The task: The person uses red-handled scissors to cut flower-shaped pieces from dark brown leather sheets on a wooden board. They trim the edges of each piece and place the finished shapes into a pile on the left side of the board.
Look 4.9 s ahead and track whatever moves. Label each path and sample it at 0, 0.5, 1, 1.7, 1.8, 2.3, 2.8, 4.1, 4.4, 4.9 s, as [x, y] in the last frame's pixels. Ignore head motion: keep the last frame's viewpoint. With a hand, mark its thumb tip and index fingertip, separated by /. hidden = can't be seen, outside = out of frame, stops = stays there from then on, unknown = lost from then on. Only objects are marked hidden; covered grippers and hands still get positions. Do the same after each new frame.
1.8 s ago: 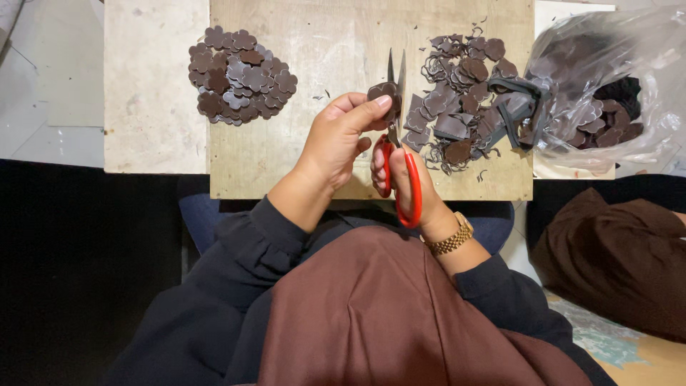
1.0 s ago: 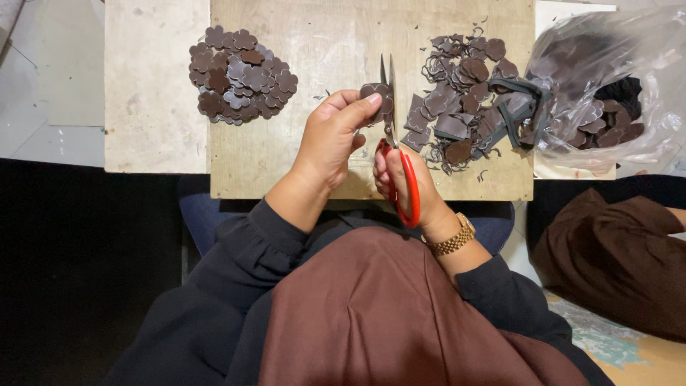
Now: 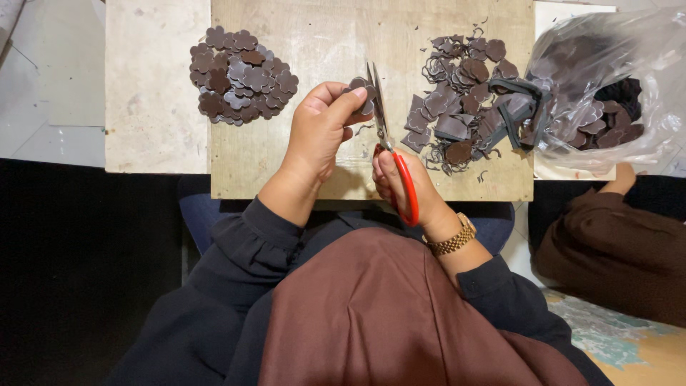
left hand: [359, 91]/[356, 97] [357, 94]/[350, 87] [362, 96]/[355, 92] [361, 91]/[355, 86] [362, 90]/[360, 94] [364, 101]/[360, 106] [367, 102]/[363, 107] [364, 96]/[356, 83] [362, 89]/[350, 76] [363, 97]/[350, 82]

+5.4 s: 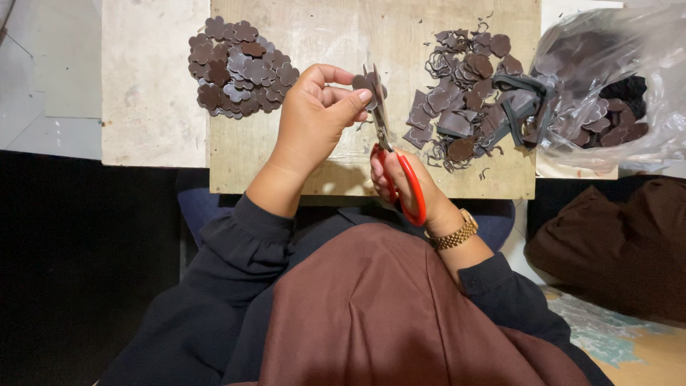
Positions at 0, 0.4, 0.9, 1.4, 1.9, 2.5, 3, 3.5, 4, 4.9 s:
small brown leather flower: [369, 89] [373, 100] [371, 97] [376, 96] [379, 97] [377, 106] [379, 105] [380, 103] [373, 102] [358, 101]
left hand: [363, 93]/[352, 80] [372, 105]/[364, 95] [370, 101]/[364, 97] [375, 101]/[372, 97] [371, 102]/[370, 100] [374, 103]/[373, 104] [375, 102]/[372, 104] [378, 101]/[372, 103] [369, 95]/[368, 98] [360, 93]/[355, 98]

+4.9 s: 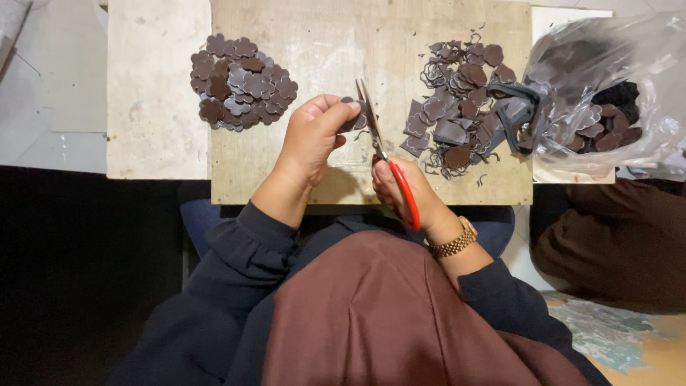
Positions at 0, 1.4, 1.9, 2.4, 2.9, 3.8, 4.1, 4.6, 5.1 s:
red-handled scissors: [383, 154] [413, 145] [432, 141] [434, 137] [438, 138] [420, 152] [420, 156] [427, 155] [448, 151]
small brown leather flower: [353, 114] [347, 119] [312, 104] hidden hidden hidden hidden hidden hidden
left hand: [354, 106]/[350, 110] [330, 102]/[350, 104] [317, 91]/[318, 90] [290, 101]/[249, 65] [307, 148]/[254, 110] [293, 161]/[247, 121] [293, 166]/[249, 126] [300, 159]/[259, 121] [389, 169]/[360, 116]
right hand: [381, 162]/[382, 185] [409, 145]/[397, 165] [412, 142]/[409, 156] [413, 138]/[411, 155] [412, 135]/[409, 155] [391, 146]/[391, 163] [390, 149]/[387, 162] [395, 151]/[391, 159] [418, 151]/[413, 166]

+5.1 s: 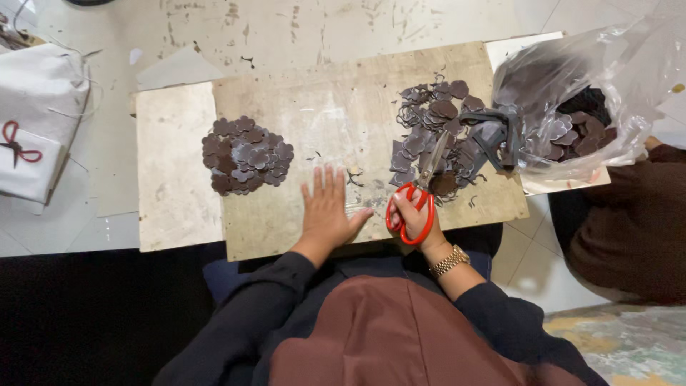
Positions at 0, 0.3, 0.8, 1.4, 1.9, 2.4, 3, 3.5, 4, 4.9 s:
red-handled scissors: [422, 183] [458, 162] [411, 133] [445, 93] [434, 102] [397, 146] [387, 155] [390, 157] [386, 157] [383, 163]
brown leather piece with pointed tip: hidden hidden hidden [404, 115] [381, 120] [354, 99] [350, 102] [361, 108] [358, 106] [354, 112]
left hand: [373, 209]/[338, 166] [412, 189]/[384, 144] [417, 183]/[389, 134] [377, 110]/[388, 110] [367, 116]/[369, 112] [351, 110]/[345, 93] [348, 111]/[334, 93] [360, 114]/[337, 91] [359, 114]/[332, 90] [353, 119]/[316, 85]
right hand: [394, 189]/[393, 203] [429, 174]/[440, 179] [405, 141]/[421, 127] [416, 112]/[428, 111] [400, 120]/[415, 118] [378, 171]/[400, 160] [385, 181]/[373, 172] [396, 173]/[377, 181] [387, 169]/[373, 184] [389, 174]/[383, 194]

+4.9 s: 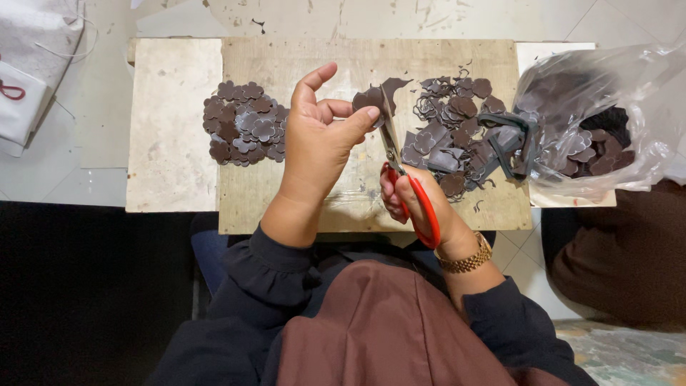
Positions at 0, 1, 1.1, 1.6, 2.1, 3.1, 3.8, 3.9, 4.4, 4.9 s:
brown leather piece with pointed tip: [374, 105] [374, 110] [374, 110] [376, 118] [377, 119] [382, 126] [382, 120] [382, 120] [369, 120] [363, 118]
left hand: [373, 112]/[336, 68] [372, 116]/[341, 76] [371, 116]/[341, 78] [375, 124]/[350, 84] [378, 126]/[358, 87] [378, 130]/[371, 124] [380, 124]/[366, 122] [380, 124]/[366, 123] [365, 119]/[355, 120] [361, 116]/[354, 117]
right hand: [402, 178]/[390, 196] [400, 174]/[386, 194] [399, 175]/[387, 194] [398, 179]/[375, 192] [401, 179]/[376, 188] [408, 186]/[378, 198] [397, 173]/[380, 187] [396, 174]/[381, 187] [392, 178]/[380, 194] [389, 177]/[383, 196]

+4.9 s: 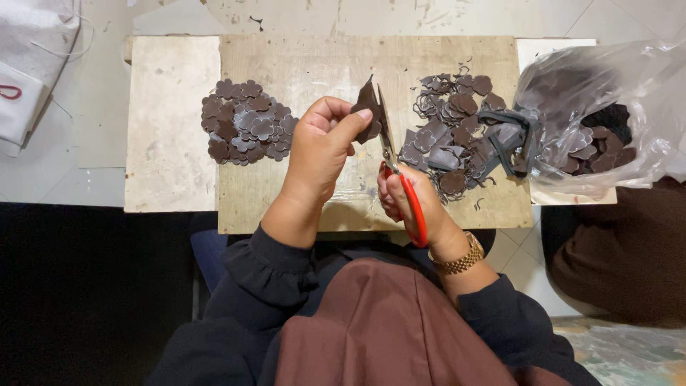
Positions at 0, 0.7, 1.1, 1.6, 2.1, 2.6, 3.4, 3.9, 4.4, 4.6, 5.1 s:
left hand: [365, 114]/[358, 115] [368, 122]/[355, 96] [371, 120]/[355, 99] [367, 119]/[352, 94] [371, 116]/[374, 125] [365, 119]/[366, 128] [367, 117]/[374, 121] [370, 122]/[371, 134] [368, 120]/[373, 127] [366, 119]/[371, 126] [366, 123]/[367, 135]

